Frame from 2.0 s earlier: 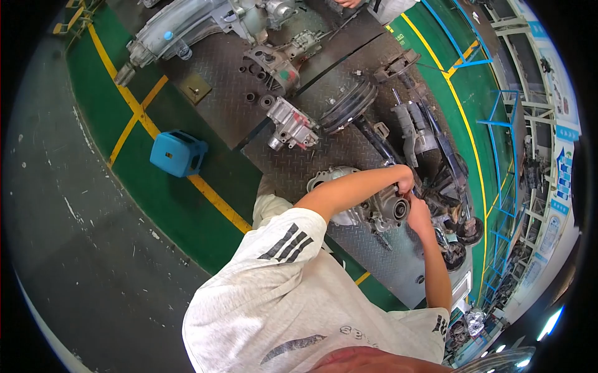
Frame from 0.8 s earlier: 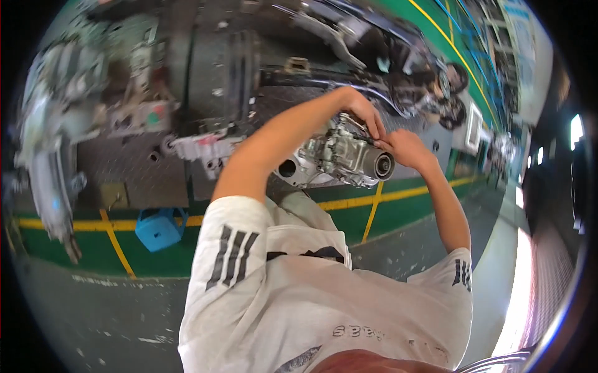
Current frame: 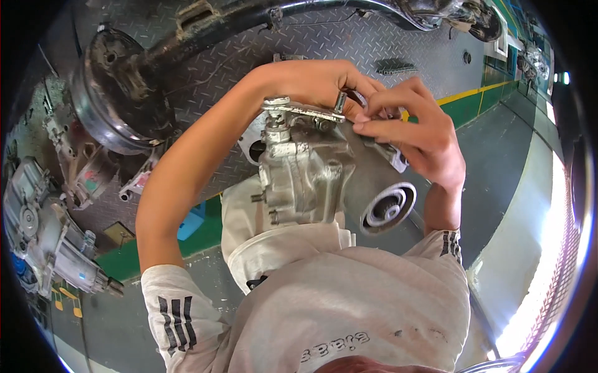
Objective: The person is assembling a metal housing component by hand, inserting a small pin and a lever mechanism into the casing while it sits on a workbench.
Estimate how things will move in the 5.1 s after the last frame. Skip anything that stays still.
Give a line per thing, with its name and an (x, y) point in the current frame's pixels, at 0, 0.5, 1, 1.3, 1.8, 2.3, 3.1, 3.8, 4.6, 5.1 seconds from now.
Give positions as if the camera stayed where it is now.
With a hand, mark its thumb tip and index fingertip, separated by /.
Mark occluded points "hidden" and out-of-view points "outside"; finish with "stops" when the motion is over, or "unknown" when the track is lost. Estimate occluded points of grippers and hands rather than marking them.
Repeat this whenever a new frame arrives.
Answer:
silver deep socket: (381, 119) (385, 128) (376, 124) (378, 123) (386, 123) (382, 121) (384, 123) (373, 123) (377, 135) (347, 129)
left hand: (363, 131)/(377, 124) (366, 124)/(373, 123) (370, 121)/(382, 118) (370, 119)/(378, 115) (367, 120)/(382, 116) (361, 115)/(372, 115) (366, 117)/(377, 117) (342, 80)/(336, 91) (345, 117)/(320, 102) (273, 66)/(338, 100)
right hand: (393, 136)/(366, 127) (404, 139)/(395, 112) (409, 145)/(385, 130) (407, 131)/(391, 110) (409, 131)/(389, 101) (408, 137)/(388, 117) (415, 135)/(394, 114) (404, 135)/(384, 111) (394, 142)/(384, 116) (378, 143)/(347, 124)

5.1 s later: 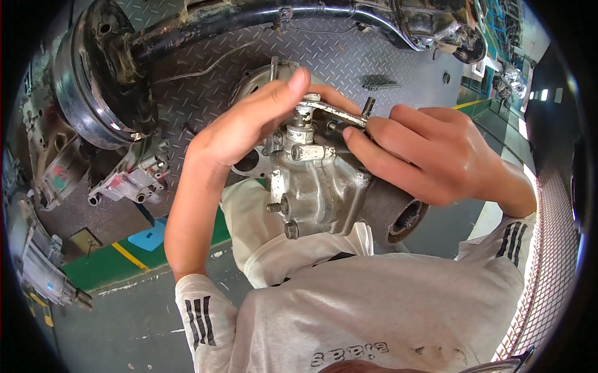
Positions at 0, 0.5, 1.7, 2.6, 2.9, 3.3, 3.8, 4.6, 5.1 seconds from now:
silver deep socket: (362, 139) (332, 132) (359, 146) (338, 141) (346, 137) (355, 143) (354, 143) hidden hidden
left hand: (303, 61)/(348, 110) (318, 89)/(355, 103) (259, 67)/(339, 90) (307, 85)/(347, 109) (310, 87)/(348, 107) (313, 93)/(352, 112) (308, 92)/(352, 120) (320, 121)/(361, 107) (328, 99)/(342, 76)
right hand: (390, 155)/(366, 134) (397, 142)/(367, 130) (372, 140)/(366, 133) (375, 138)/(359, 142) (382, 130)/(366, 134) (386, 129)/(370, 139) (397, 123)/(380, 136) (391, 144)/(365, 133) (376, 136)/(357, 131)

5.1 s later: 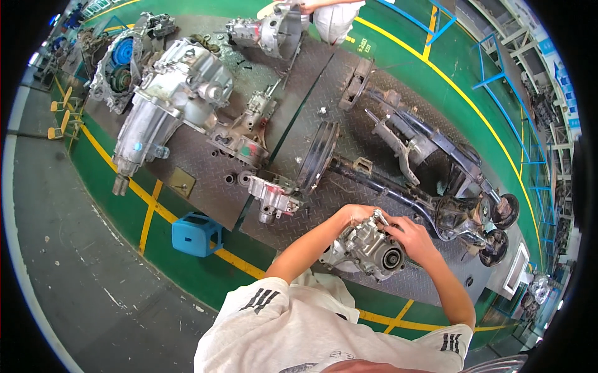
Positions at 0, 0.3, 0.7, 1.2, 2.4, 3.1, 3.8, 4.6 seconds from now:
left hand: (382, 231)/(393, 227) (384, 227)/(393, 223) (384, 224)/(392, 221) (383, 223)/(388, 216) stops

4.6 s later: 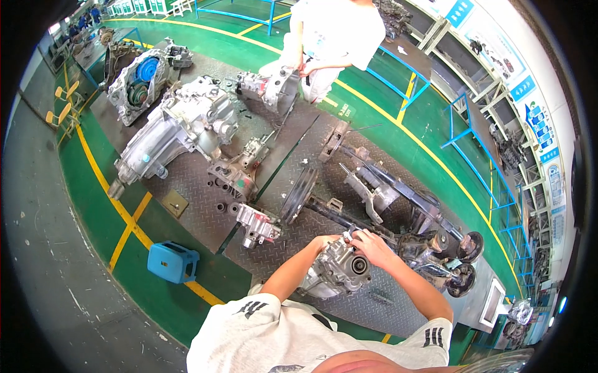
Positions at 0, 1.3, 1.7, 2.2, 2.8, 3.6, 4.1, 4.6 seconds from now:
silver deep socket: hidden hidden hidden hidden hidden (369, 233) (351, 279) (343, 268)
left hand: (350, 247)/(354, 247) (351, 246)/(356, 244) (349, 246)/(356, 243) (351, 246)/(357, 243) (350, 246)/(356, 246) (353, 246)/(356, 249) (313, 268)/(318, 268) (331, 278)/(333, 269)
right hand: (356, 253)/(351, 243) (358, 252)/(352, 242) (360, 250)/(352, 241) (359, 251)/(355, 243) (360, 249)/(351, 243) (374, 240)/(375, 232) (348, 283)/(354, 276) (342, 271)/(352, 271)

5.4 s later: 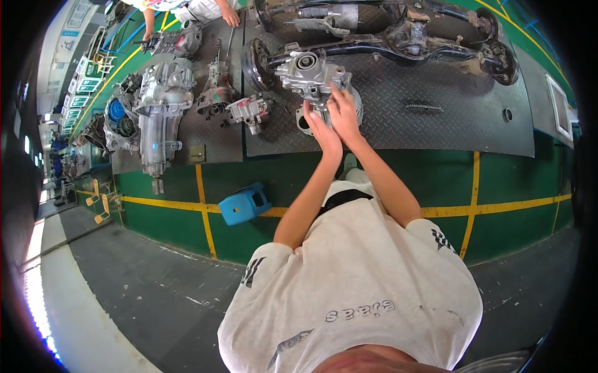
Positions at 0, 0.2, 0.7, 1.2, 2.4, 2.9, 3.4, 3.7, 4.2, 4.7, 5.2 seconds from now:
left hand: (304, 109)/(302, 98) (308, 110)/(303, 101) (307, 106)/(296, 98) (315, 94)/(309, 86) (310, 97)/(309, 87) (316, 96)/(315, 91) (319, 98)/(314, 87) (322, 96)/(318, 94) (318, 99)/(316, 89) (320, 96)/(316, 87) (319, 94)/(312, 89)
right hand: (323, 101)/(327, 81) (315, 103)/(318, 89) (315, 109)/(314, 95) (313, 108)/(306, 110) (321, 93)/(313, 100) (322, 91)/(313, 99) (325, 95)/(318, 99) stops

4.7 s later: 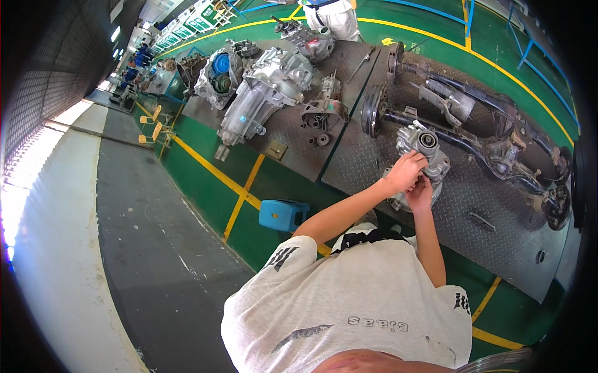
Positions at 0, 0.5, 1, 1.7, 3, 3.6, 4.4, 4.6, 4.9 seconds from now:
right hand: (422, 173)/(418, 173) (422, 174)/(418, 174) (423, 173)/(418, 173) (422, 173)/(417, 173) (422, 173)/(416, 171) (422, 173)/(417, 173) (419, 174)/(415, 175) (420, 175)/(415, 175) (417, 184)/(417, 183)

